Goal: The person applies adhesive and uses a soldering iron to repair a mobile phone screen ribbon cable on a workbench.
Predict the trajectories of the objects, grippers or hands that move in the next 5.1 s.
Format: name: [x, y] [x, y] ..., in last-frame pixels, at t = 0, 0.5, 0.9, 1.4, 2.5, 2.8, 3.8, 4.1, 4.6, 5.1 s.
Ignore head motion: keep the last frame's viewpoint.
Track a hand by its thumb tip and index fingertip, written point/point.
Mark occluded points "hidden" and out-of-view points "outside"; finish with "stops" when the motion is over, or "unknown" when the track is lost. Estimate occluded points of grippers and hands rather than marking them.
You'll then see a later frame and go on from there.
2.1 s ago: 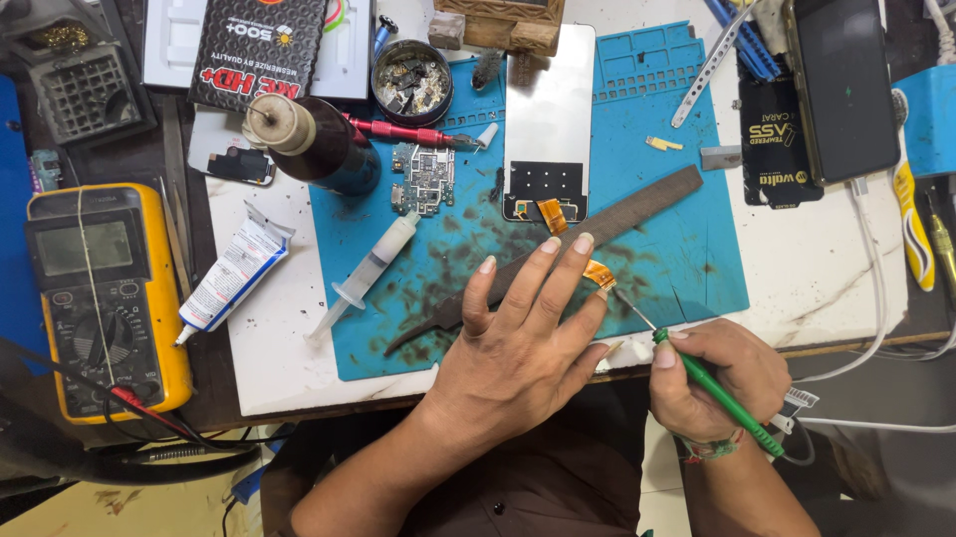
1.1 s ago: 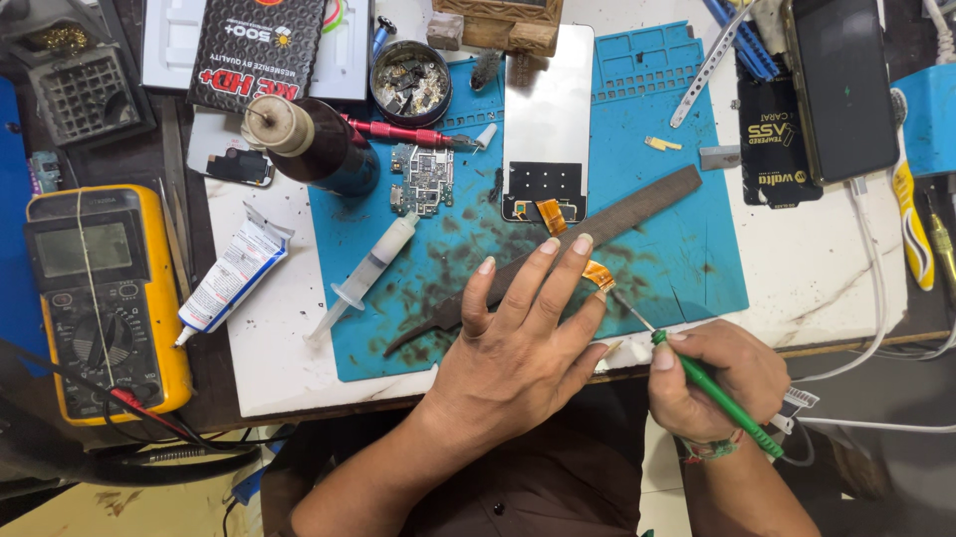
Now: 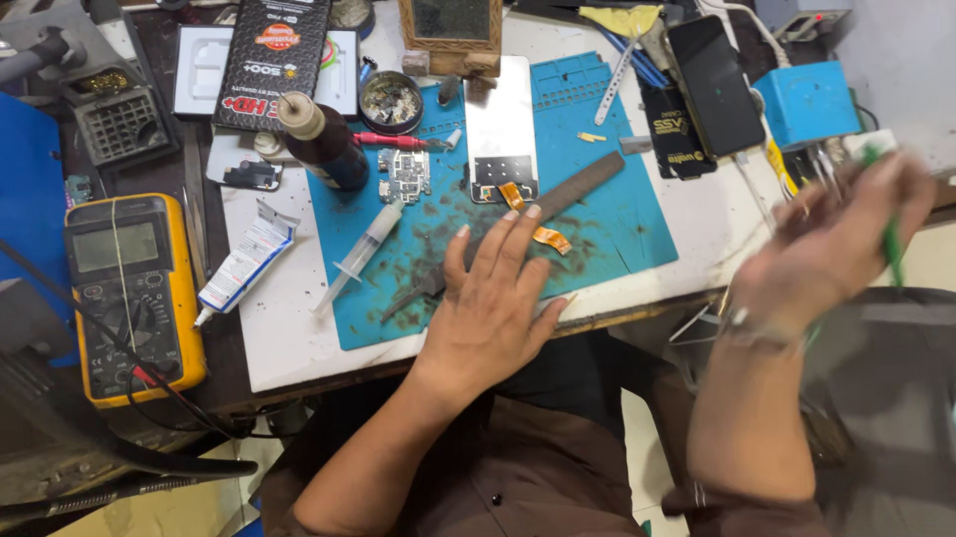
green soldering iron: [892, 239] [926, 11] outside outside outside stops
plastic syringe: [363, 254] [363, 254] [363, 254] [363, 254] [363, 254] [363, 254] [349, 236] [342, 244] [426, 260] [433, 264]
metal tweezers: [615, 81] [615, 81] [615, 81] [615, 81] [615, 81] [615, 81] [615, 81] [615, 81] [615, 81] [584, 65]
flat metal file: [523, 224] [523, 224] [523, 224] [515, 216] [495, 216] stops
orange ribbon cable: [548, 237] [548, 237] [548, 237] [548, 237] [504, 240] [509, 241] stops
left hand: [563, 302]/[540, 272] [562, 311]/[544, 247] [548, 305]/[535, 239] [536, 302]/[530, 244] [445, 268]/[441, 239] [440, 274]/[436, 251] [343, 252]/[301, 215] [326, 255]/[300, 238] [414, 273]/[406, 244] [404, 273]/[404, 246]
right hand: [883, 177]/[881, 165] outside outside outside [526, 247]/[535, 229] [532, 248]/[540, 236] [526, 243]/[534, 235] [527, 242]/[536, 231] [579, 125]/[591, 98] [577, 87]/[597, 92]

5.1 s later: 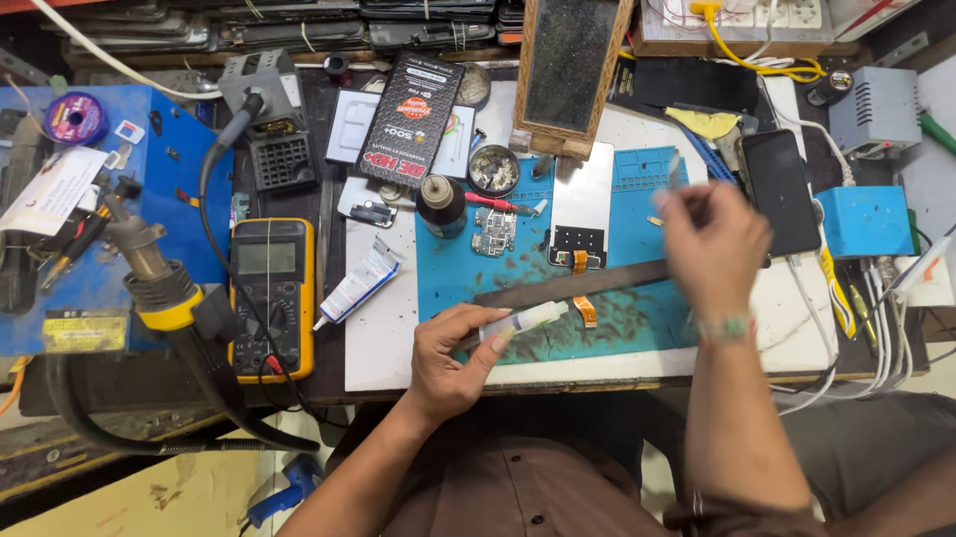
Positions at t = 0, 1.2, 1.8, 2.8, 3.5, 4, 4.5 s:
plastic syringe: [517, 324] [506, 326] [508, 328] [411, 281] stops
metal tweezers: [671, 176] [591, 320] [594, 322] [672, 340] [655, 346] [642, 349] [642, 351]
left hand: [503, 336]/[506, 314] [494, 336]/[499, 316] [498, 338]/[501, 319] [595, 368]/[586, 314] [595, 358]/[583, 322] stops
right hand: [664, 200]/[680, 205] [601, 334]/[598, 321] [606, 338]/[603, 323] [664, 388]/[672, 322] [636, 334]/[642, 328] [621, 335]/[631, 332] [620, 338]/[629, 335]

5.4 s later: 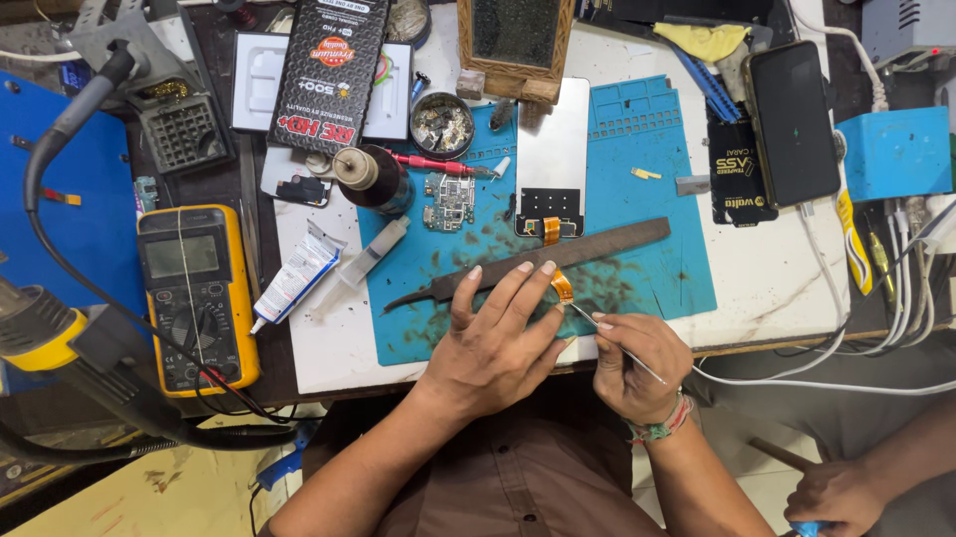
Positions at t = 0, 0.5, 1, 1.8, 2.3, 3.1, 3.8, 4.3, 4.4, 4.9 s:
green soldering iron: outside outside outside outside outside [760, 294] [659, 377] [651, 374] stops
metal tweezers: [618, 345] [618, 344] [621, 348] [714, 230] [708, 218] stops
left hand: [561, 343]/[554, 308] [561, 344]/[554, 309] [560, 345]/[553, 310] [558, 352]/[551, 318] [551, 365]/[547, 329] [558, 357]/[555, 322] stops
right hand: [594, 326]/[606, 325] [597, 325]/[608, 324] [600, 326]/[611, 325] [708, 226]/[727, 218] outside [790, 301]/[774, 287] [646, 350]/[644, 345] stops

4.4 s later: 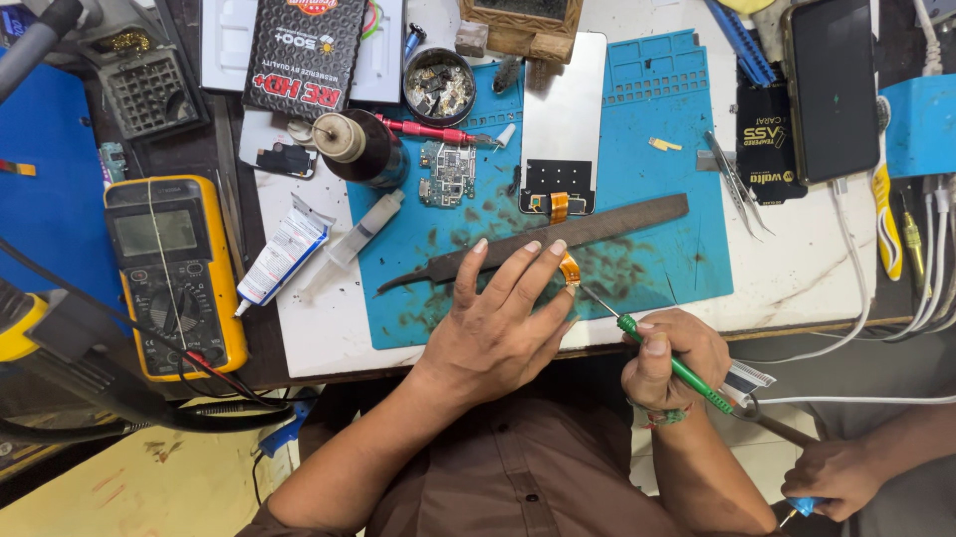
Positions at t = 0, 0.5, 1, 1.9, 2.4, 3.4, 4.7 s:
right hand: [659, 329]/[652, 326] [661, 331]/[654, 325] [656, 331]/[650, 326] [646, 334]/[647, 329] [642, 335]/[641, 330] [636, 341]/[635, 333] [645, 340]/[643, 332]

